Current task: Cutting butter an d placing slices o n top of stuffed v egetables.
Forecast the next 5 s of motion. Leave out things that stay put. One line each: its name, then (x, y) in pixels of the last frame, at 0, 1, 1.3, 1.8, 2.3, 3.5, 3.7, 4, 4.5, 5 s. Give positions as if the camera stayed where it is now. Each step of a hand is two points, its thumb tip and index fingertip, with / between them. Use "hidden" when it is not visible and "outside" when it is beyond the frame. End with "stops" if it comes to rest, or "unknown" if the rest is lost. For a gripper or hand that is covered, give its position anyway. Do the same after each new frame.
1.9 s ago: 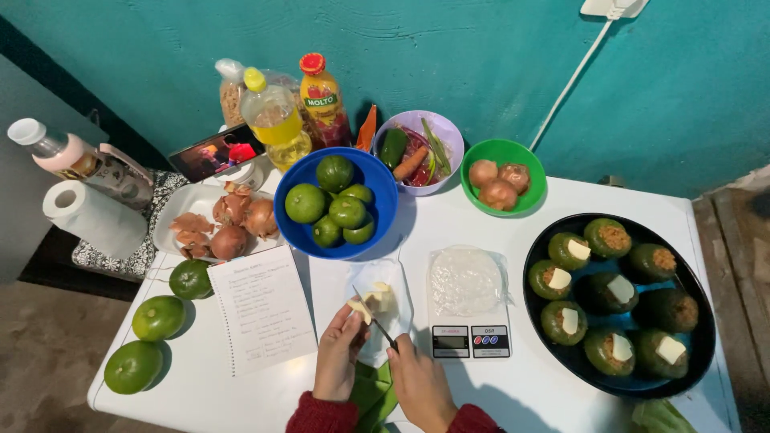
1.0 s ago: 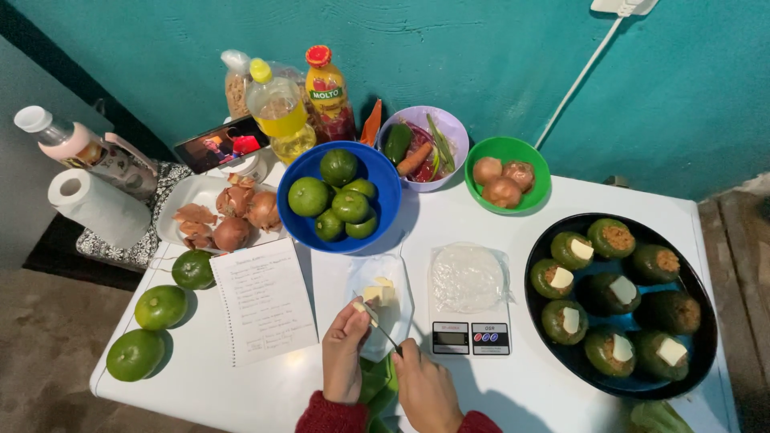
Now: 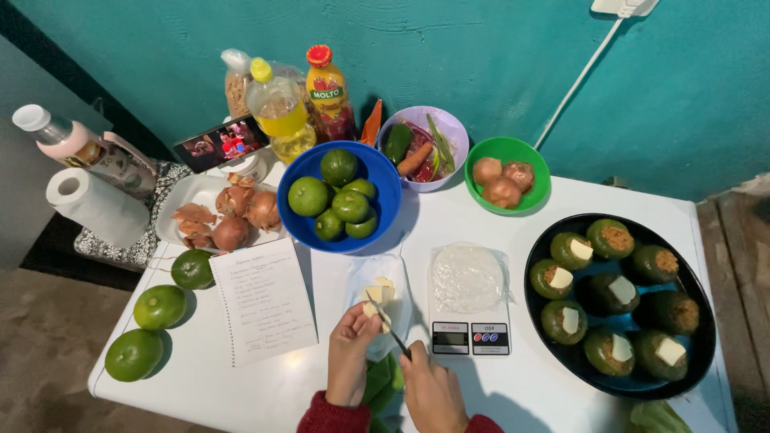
black-handled knife: (392, 334) (390, 338) (388, 338) (391, 339) (383, 325) (400, 295) (398, 299) (401, 293) (407, 294) (417, 315)
butter slice: (383, 321) (375, 315) (375, 316) (376, 316) (377, 316) (374, 329) (380, 332) (377, 325) (380, 333) (400, 346)
left hand: (375, 315)/(374, 301) (383, 319)/(382, 302) (383, 319)/(384, 306) (377, 319)/(364, 302) (368, 320)/(366, 310) (377, 338)/(371, 318) (370, 329)/(376, 325) (378, 333)/(373, 312) (386, 337)/(381, 321) (409, 356)/(410, 337)
right hand: (402, 359)/(413, 356) (400, 362)/(408, 353) (396, 361)/(407, 353) (400, 356)/(403, 351) (401, 349)/(404, 320) (390, 324)/(392, 314) (391, 328)/(392, 316) (393, 323)/(392, 313) (394, 328)/(398, 322) (416, 345)/(414, 337)

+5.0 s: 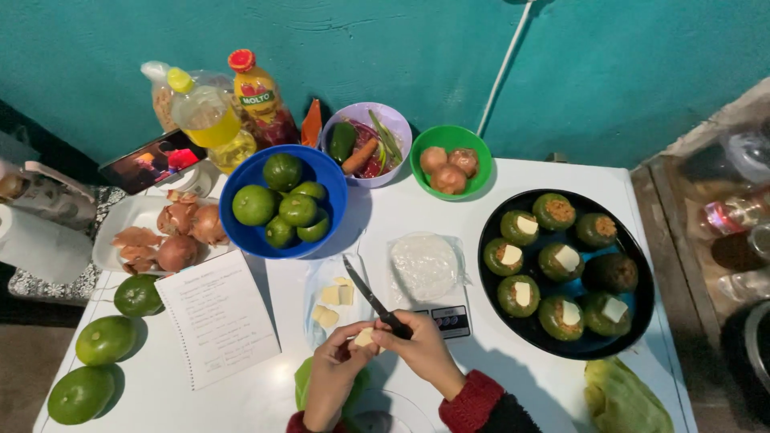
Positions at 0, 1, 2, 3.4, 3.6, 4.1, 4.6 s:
black-handled knife: (375, 304) (570, 186) (600, 173) (359, 315) (364, 312) (354, 323) (375, 313)
butter slice: (365, 338) (567, 211) (560, 202) stops
left hand: (372, 346)/(371, 327) (425, 366)/(410, 347) (439, 361)/(431, 350) (317, 311)/(321, 299) (317, 315)/(323, 305) (326, 317)/(326, 301) (329, 324)/(332, 308)
right hand: (376, 334)/(375, 327) (574, 208)/(575, 204) (599, 191)/(602, 176) (382, 347)/(373, 317) (384, 342)/(375, 308) (382, 351)/(368, 322) (390, 341)/(383, 324)

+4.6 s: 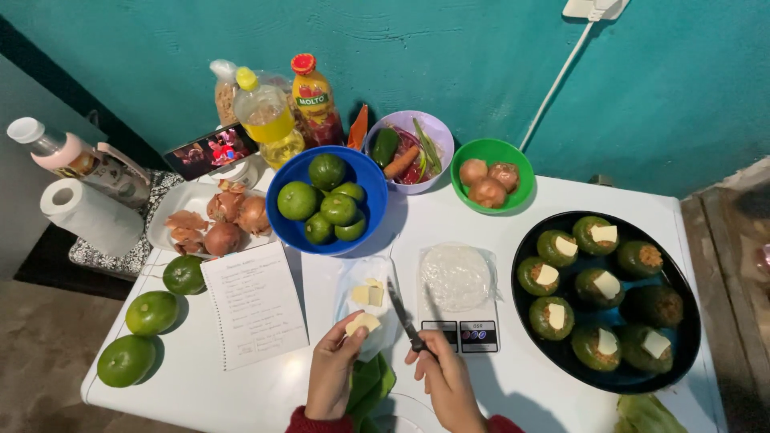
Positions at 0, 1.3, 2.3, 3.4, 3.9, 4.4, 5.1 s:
black-handled knife: (407, 325) (633, 358) (683, 333) (595, 369) (595, 381) (644, 360) (708, 288)
butter slice: (363, 324) (588, 389) (633, 371) (585, 341) (574, 348) (574, 350) (666, 303)
small butter slice: hidden hidden hidden (582, 344) (567, 350) (569, 353) (574, 372)
left hand: (360, 329)/(363, 314) (522, 426)/(499, 374) (622, 377)/(612, 355) (599, 350)/(588, 331) (587, 351)/(577, 337) (590, 354)/(579, 341) (594, 377)/(580, 362)
right hand: (420, 355)/(413, 336) (615, 392)/(611, 387) (678, 365)/(670, 362) (617, 407)/(614, 375) (611, 414)/(604, 409) (625, 382)/(620, 376) (690, 304)/(694, 301)

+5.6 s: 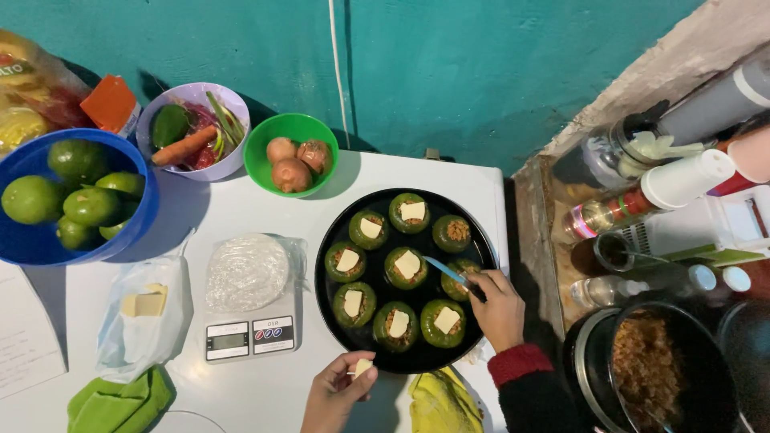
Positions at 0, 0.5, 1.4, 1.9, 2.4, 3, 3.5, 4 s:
black-handled knife: (464, 281) (476, 292) (483, 211) (464, 216) (461, 219) (479, 215) (488, 207) (295, 344)
small butter slice: (362, 367) (377, 352) (460, 232) stops
left hand: (372, 370)/(371, 358) (379, 365)/(370, 335) (392, 375)/(382, 349) (390, 370)/(389, 352) (388, 369)/(389, 352) (379, 377)/(385, 362) (349, 386)/(352, 368) (151, 298)/(155, 287)
right hand: (471, 291)/(472, 276) (469, 296)/(474, 275) (462, 227)/(471, 226) (459, 230)/(463, 224) (459, 228)/(461, 222) (471, 224)/(470, 218) (476, 232)/(475, 211) (311, 374)/(308, 348)

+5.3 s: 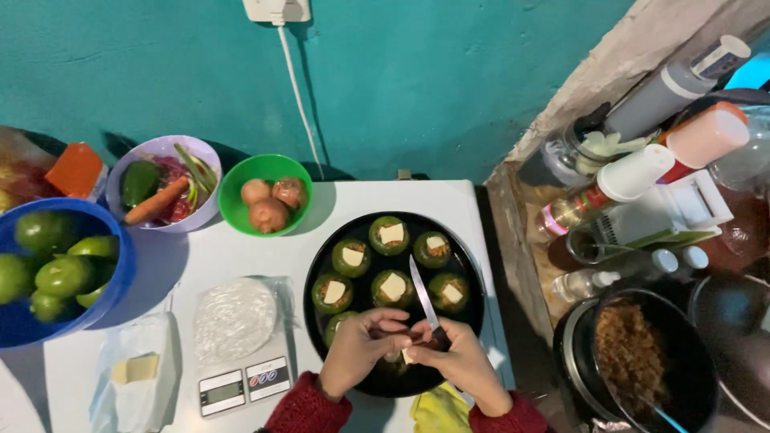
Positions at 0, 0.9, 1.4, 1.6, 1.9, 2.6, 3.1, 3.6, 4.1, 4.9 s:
black-handled knife: (430, 313) (468, 231) (457, 230) (463, 226) (459, 230) (530, 292) (482, 310) (337, 400) (205, 423) (190, 401)
butter sliver: (408, 355) (444, 242) (445, 239) (444, 237) (443, 237) (439, 243) stops
block of butter: (135, 369) (135, 369) (135, 369) (135, 369) (135, 369) (135, 369) (135, 369) (135, 369) (135, 369) (81, 363)
left hand: (405, 337)/(406, 319) (436, 239)/(437, 234) (436, 241)/(438, 236) (435, 245)/(438, 239) (435, 245)/(436, 241) (365, 327)/(352, 311) outside/(240, 392) outside (76, 430)/(65, 401) (77, 376)/(75, 358)
right hand: (410, 349)/(413, 336) (449, 244)/(458, 244) (448, 244)/(451, 239) (447, 245)/(452, 237) (447, 246)/(452, 234) (519, 311)/(515, 301) (476, 329)/(467, 315) (337, 418)/(339, 374) outside/(211, 407) outside/(196, 391)

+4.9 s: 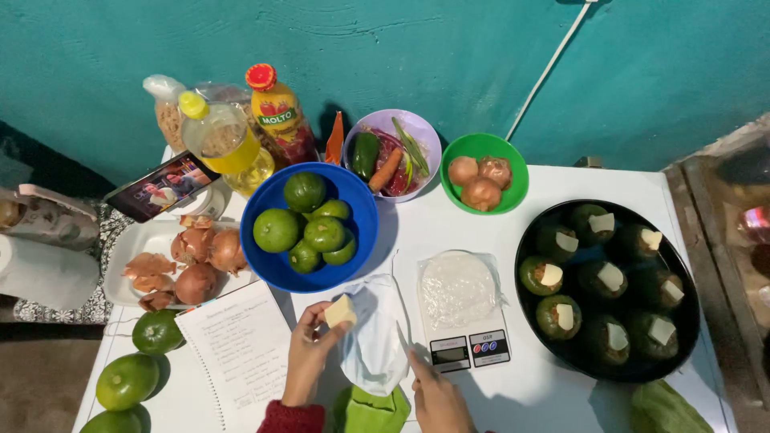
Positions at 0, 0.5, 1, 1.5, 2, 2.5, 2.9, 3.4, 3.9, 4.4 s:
black-handled knife: (410, 360) (408, 354) (393, 333) (400, 344) stops
block of butter: (339, 313) (375, 329) (375, 315) stops
yellow cloth: (665, 409) (665, 409) (665, 409) (665, 409) (665, 409) outside outside outside outside outside
left hand: (347, 324)/(336, 307) (376, 330)/(361, 316) (370, 312)/(358, 300) (337, 391)/(316, 347) (398, 404)/(391, 373) outside outside outside outside outside
right hand: (424, 395)/(415, 352) (417, 383)/(415, 345) (384, 357)/(396, 318) (409, 415)/(406, 388) outside/(607, 417) outside outside outside outside outside

